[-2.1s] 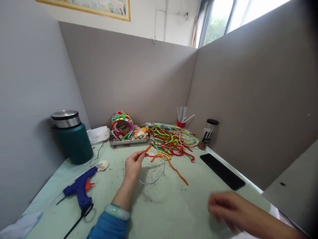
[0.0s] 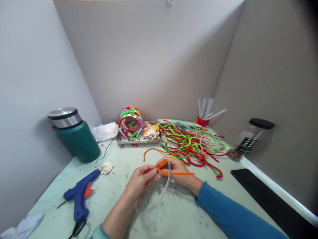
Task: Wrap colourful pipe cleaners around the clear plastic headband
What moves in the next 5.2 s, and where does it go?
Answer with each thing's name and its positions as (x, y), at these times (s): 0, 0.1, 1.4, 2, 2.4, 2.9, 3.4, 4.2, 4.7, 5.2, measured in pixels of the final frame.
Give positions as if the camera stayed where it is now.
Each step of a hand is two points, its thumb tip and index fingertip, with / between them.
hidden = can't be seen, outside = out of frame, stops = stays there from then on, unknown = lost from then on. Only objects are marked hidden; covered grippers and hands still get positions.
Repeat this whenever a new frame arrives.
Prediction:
clear plastic headband: (151, 210) (152, 215) (160, 227) (167, 216) (166, 221) (162, 213) (148, 204) (163, 212) (159, 214) (162, 215)
orange pipe cleaner: (162, 171) (162, 172) (156, 169) (158, 164) (158, 164) (155, 160) (157, 159) (156, 165) (154, 164) (157, 167)
left hand: (159, 169)/(159, 172) (161, 171)/(162, 174) (156, 167)/(154, 180) (155, 168)/(157, 166) (155, 170)/(160, 165) (151, 165)/(153, 163) (154, 164)/(156, 163) (155, 169)/(158, 163) (155, 166)/(156, 177) (159, 167)/(156, 182)
right hand: (160, 171)/(158, 167) (159, 173)/(159, 168) (157, 172)/(158, 172) (160, 164)/(161, 166) (159, 166)/(160, 167) (159, 164)/(157, 172) (161, 162)/(160, 166) (157, 170)/(153, 170) (159, 163)/(160, 167) (159, 163)/(161, 171)

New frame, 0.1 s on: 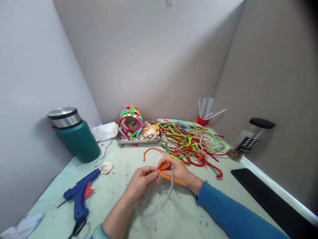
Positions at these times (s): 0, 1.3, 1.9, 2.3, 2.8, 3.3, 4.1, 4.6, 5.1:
clear plastic headband: (152, 214) (161, 226) (167, 216) (166, 221) (162, 213) (148, 204) (163, 212) (159, 214) (162, 215)
orange pipe cleaner: (162, 171) (156, 169) (158, 164) (158, 163) (155, 160) (157, 159) (156, 164) (154, 164) (157, 167)
left hand: (161, 171)/(162, 174) (157, 166)/(154, 179) (155, 167)/(157, 166) (155, 170)/(161, 164) (151, 165)/(153, 163) (155, 164)/(156, 163) (155, 168)/(158, 163) (155, 166)/(156, 177) (159, 167)/(157, 181)
right hand: (159, 173)/(159, 168) (157, 171)/(158, 172) (160, 164)/(161, 165) (159, 166)/(160, 166) (159, 164)/(157, 171) (161, 162)/(160, 166) (157, 170)/(153, 170) (159, 163)/(160, 167) (159, 163)/(161, 170)

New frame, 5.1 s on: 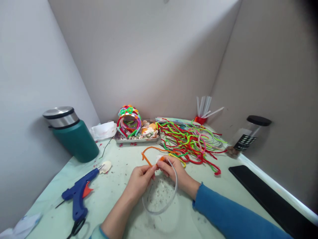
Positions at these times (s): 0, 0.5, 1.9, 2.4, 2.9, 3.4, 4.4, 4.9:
clear plastic headband: (161, 212) (163, 214) (163, 218) (163, 220) (165, 223) (165, 220) (161, 218) (162, 219)
left hand: (158, 165)/(155, 180) (154, 163)/(158, 173) (155, 166)/(156, 162) (156, 166)/(155, 162) (154, 171)/(155, 172) (154, 169)/(158, 168) (158, 166)/(157, 178) (154, 162)/(156, 173)

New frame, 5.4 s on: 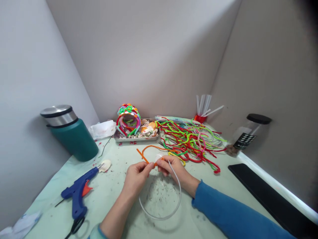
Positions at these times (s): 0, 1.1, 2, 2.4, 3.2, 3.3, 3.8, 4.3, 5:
clear plastic headband: (163, 218) (165, 213) (163, 217) (164, 217) (166, 217) (165, 218) (164, 217) (161, 216) (166, 209)
left hand: (154, 163)/(153, 172) (152, 166)/(158, 161) (155, 165)/(156, 159) (151, 169)/(155, 168) (154, 166)/(156, 171) (156, 166)/(155, 176) (154, 162)/(154, 175) (152, 160)/(153, 173) (150, 164)/(155, 160)

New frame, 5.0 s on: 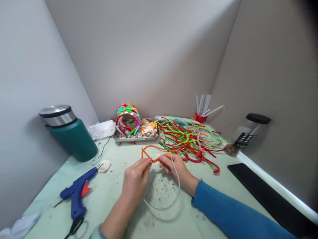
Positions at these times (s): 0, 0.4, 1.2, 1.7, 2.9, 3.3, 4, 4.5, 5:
clear plastic headband: (165, 209) (164, 212) (161, 215) (164, 214) (162, 217) (164, 209) (165, 210) (165, 210) (161, 213)
left hand: (150, 164)/(154, 160) (150, 165)/(156, 161) (154, 164)/(154, 161) (150, 170)/(155, 166) (152, 160)/(153, 174) (149, 160)/(149, 163) (149, 166)/(155, 159) stops

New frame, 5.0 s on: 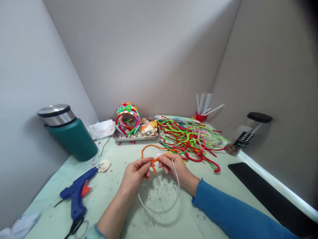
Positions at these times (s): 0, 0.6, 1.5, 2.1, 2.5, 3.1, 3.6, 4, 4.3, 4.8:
clear plastic headband: (161, 212) (165, 214) (164, 213) (165, 207) (165, 205) (165, 207) (163, 212) (165, 212) (165, 214) (166, 212)
left hand: (153, 164)/(154, 159) (149, 169)/(152, 168) (154, 162)/(154, 174) (150, 161)/(150, 164) (150, 164)/(153, 159) (149, 165)/(155, 160) (152, 164)/(154, 159) (147, 169)/(152, 166) (149, 169)/(150, 169) (151, 165)/(153, 169)

